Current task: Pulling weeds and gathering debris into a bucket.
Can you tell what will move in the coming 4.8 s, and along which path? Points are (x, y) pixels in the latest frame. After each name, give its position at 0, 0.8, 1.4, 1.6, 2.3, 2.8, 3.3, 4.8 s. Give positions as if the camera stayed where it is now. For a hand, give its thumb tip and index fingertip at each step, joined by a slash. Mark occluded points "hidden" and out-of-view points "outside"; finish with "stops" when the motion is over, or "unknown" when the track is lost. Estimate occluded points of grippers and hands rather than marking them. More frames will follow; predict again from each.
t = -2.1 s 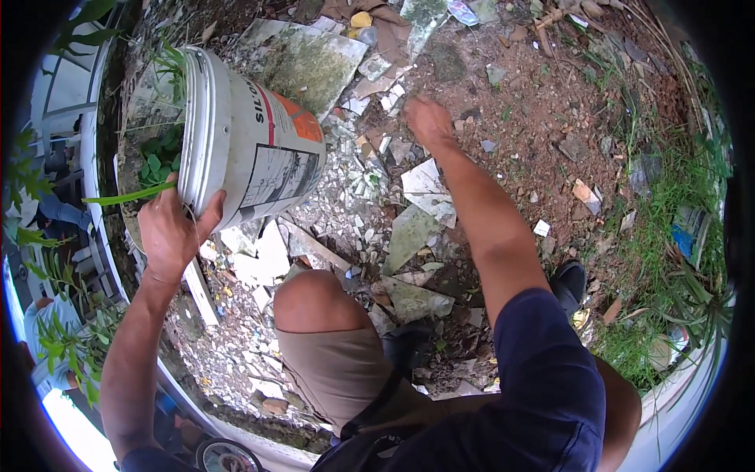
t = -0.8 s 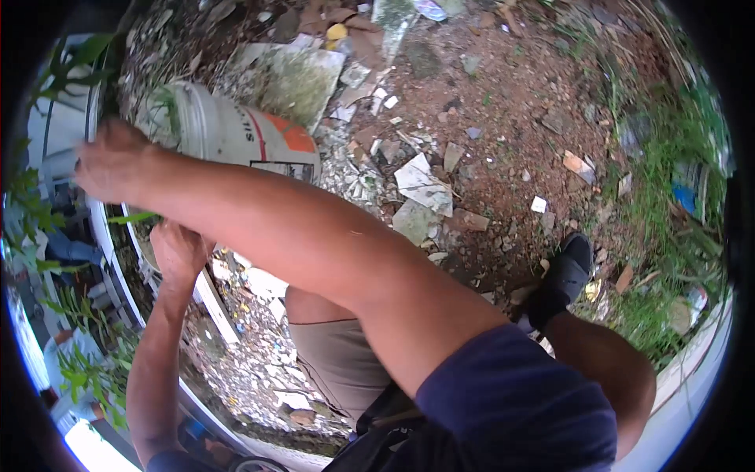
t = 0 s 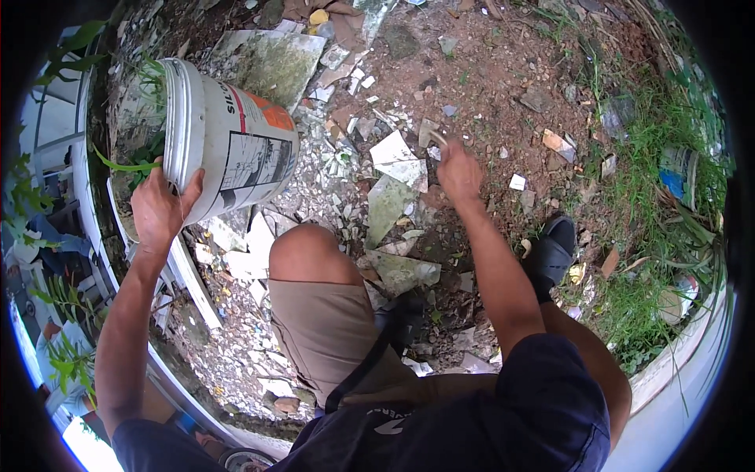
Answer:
white angular tile shard: (394, 157) (375, 157) (370, 178) (368, 189) (305, 219) stops
small bunch of weeds and twigs: (436, 138) hidden hidden hidden (337, 181) (307, 215) (375, 180) (386, 166)
left hand: (197, 176)/(161, 165) (197, 175)/(160, 164) (196, 175)/(158, 165) (196, 174)/(159, 165) (198, 176)/(163, 178) (197, 174)/(163, 176) (198, 174)/(162, 173) (200, 172)/(164, 181)
right hand: (443, 147)/(449, 149) (383, 166)/(405, 145) (382, 175)/(400, 154) (378, 180)/(390, 163) (331, 189)/(350, 182) (309, 215)/(317, 206) (384, 197)/(383, 187) (396, 164)/(401, 155)

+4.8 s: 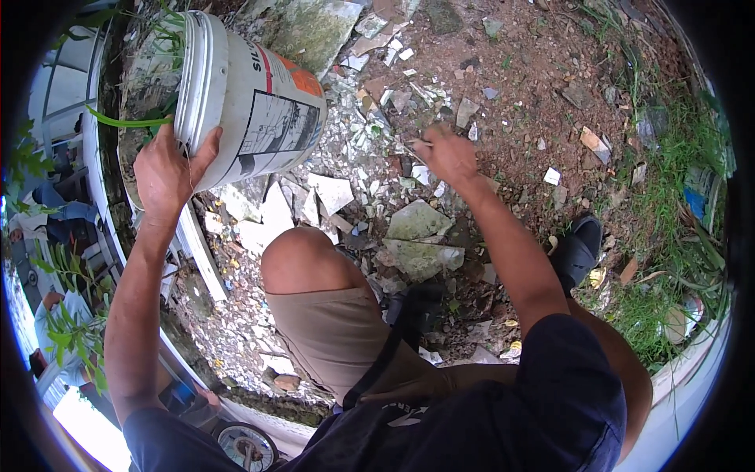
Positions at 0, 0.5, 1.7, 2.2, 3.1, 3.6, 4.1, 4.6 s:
small bunch of weeds and twigs: (419, 144) hidden hidden hidden (411, 180) (438, 151) (430, 106) (406, 14)
left hand: (220, 133)/(178, 141) (219, 135)/(176, 133) (217, 132)/(175, 138) (214, 136)/(175, 134) (215, 134)/(175, 135) (216, 134)/(172, 140) (215, 130)/(173, 138) (220, 135)/(179, 126)
right hand: (429, 143)/(435, 135) (406, 137)/(403, 128) (394, 152)/(393, 145) (433, 179)/(429, 172) (420, 185)/(416, 172) (444, 158)/(440, 151) (406, 192)/(403, 185) (384, 19)/(397, 10)

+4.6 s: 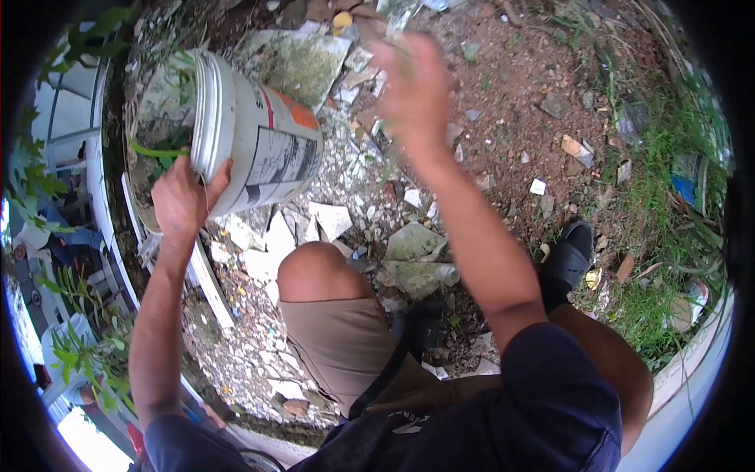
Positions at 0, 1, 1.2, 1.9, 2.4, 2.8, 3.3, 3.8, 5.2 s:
white plastic bucket with orange label: (236, 136) (237, 125) (227, 134) (243, 132) (381, 32) (373, 40) (387, 33) (401, 39) (393, 52)
left hand: (230, 162)/(190, 152) (202, 89)/(194, 81) (213, 105)/(215, 95) (222, 102)/(182, 92) (324, 82)/(268, 40) (393, 102)/(353, 64) (394, 113)/(359, 74) (374, 121)/(345, 104) (369, 132)/(344, 99)
right hand: (377, 56)/(388, 45) (612, 178)/(610, 166) (586, 200)/(584, 188) (627, 201)/(625, 195) (627, 217)/(627, 207) (652, 315)/(660, 302) (597, 165)/(596, 153) (488, 122)/(481, 109) (477, 61)/(481, 59)

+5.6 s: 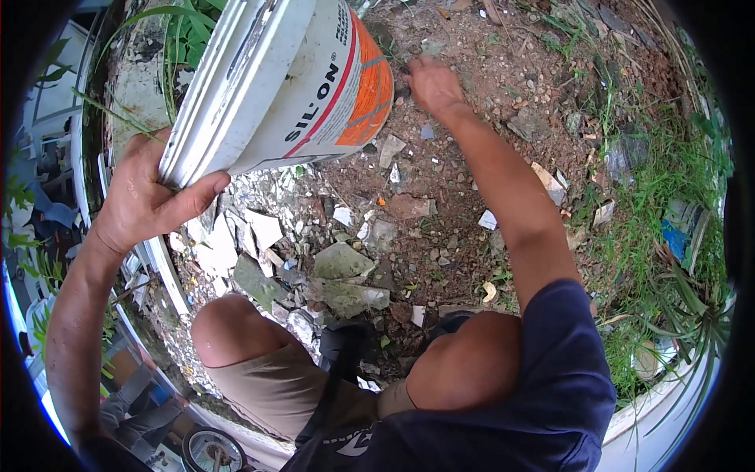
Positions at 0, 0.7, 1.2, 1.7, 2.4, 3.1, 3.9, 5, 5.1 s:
white plastic bucket with orange label: (257, 78) (257, 95) (254, 104) (255, 111) (258, 114) (265, 111) (263, 119) (272, 135) (276, 133)
left hand: (218, 188)/(204, 153) (222, 180)/(201, 155) (221, 177)/(196, 146) (223, 173)/(199, 139) (229, 174)/(198, 138) (226, 172)/(198, 139) (226, 173)/(194, 138) (215, 164)/(183, 132) (213, 163)/(182, 128)
right hand: (409, 75)/(416, 69) (462, 110)/(458, 97) (484, 106)/(486, 103) (449, 114)/(447, 109) (427, 167)/(420, 154) (468, 178)/(472, 171) (446, 210)/(448, 200) (432, 237)/(427, 232) (427, 245)/(420, 241)

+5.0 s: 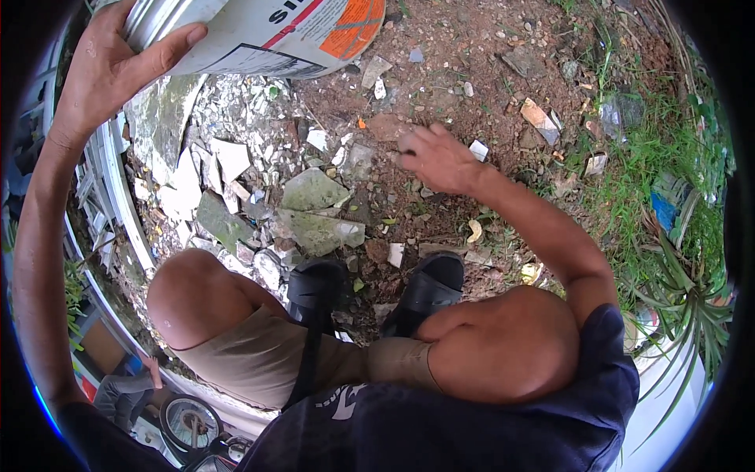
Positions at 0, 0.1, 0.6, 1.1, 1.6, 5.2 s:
white plastic bucket with orange label: (254, 24) (259, 22) (269, 27) (259, 34) (260, 36) hidden
left hand: (185, 47)/(157, 26) (183, 45)/(157, 21) (177, 48)/(154, 12) (179, 54)/(147, 6) (161, 54)/(130, 17) unknown
right hand: (418, 165)/(413, 160) (411, 175)/(404, 170) (419, 186)/(408, 178) (411, 195)/(397, 184) (403, 188)/(402, 173) (407, 188)/(405, 180)

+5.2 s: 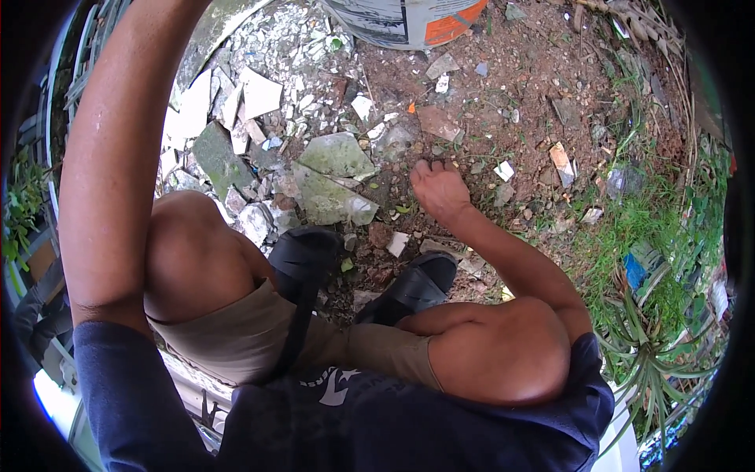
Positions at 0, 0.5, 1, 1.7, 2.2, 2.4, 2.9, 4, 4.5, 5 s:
right hand: (424, 183)/(423, 176) (421, 175)/(423, 171) (480, 150)/(477, 141) (423, 169)/(424, 162) (446, 180)/(452, 167) (464, 147)/(463, 141) (430, 184)/(433, 159) outside (471, 128)/(464, 110) (427, 116)/(424, 107)

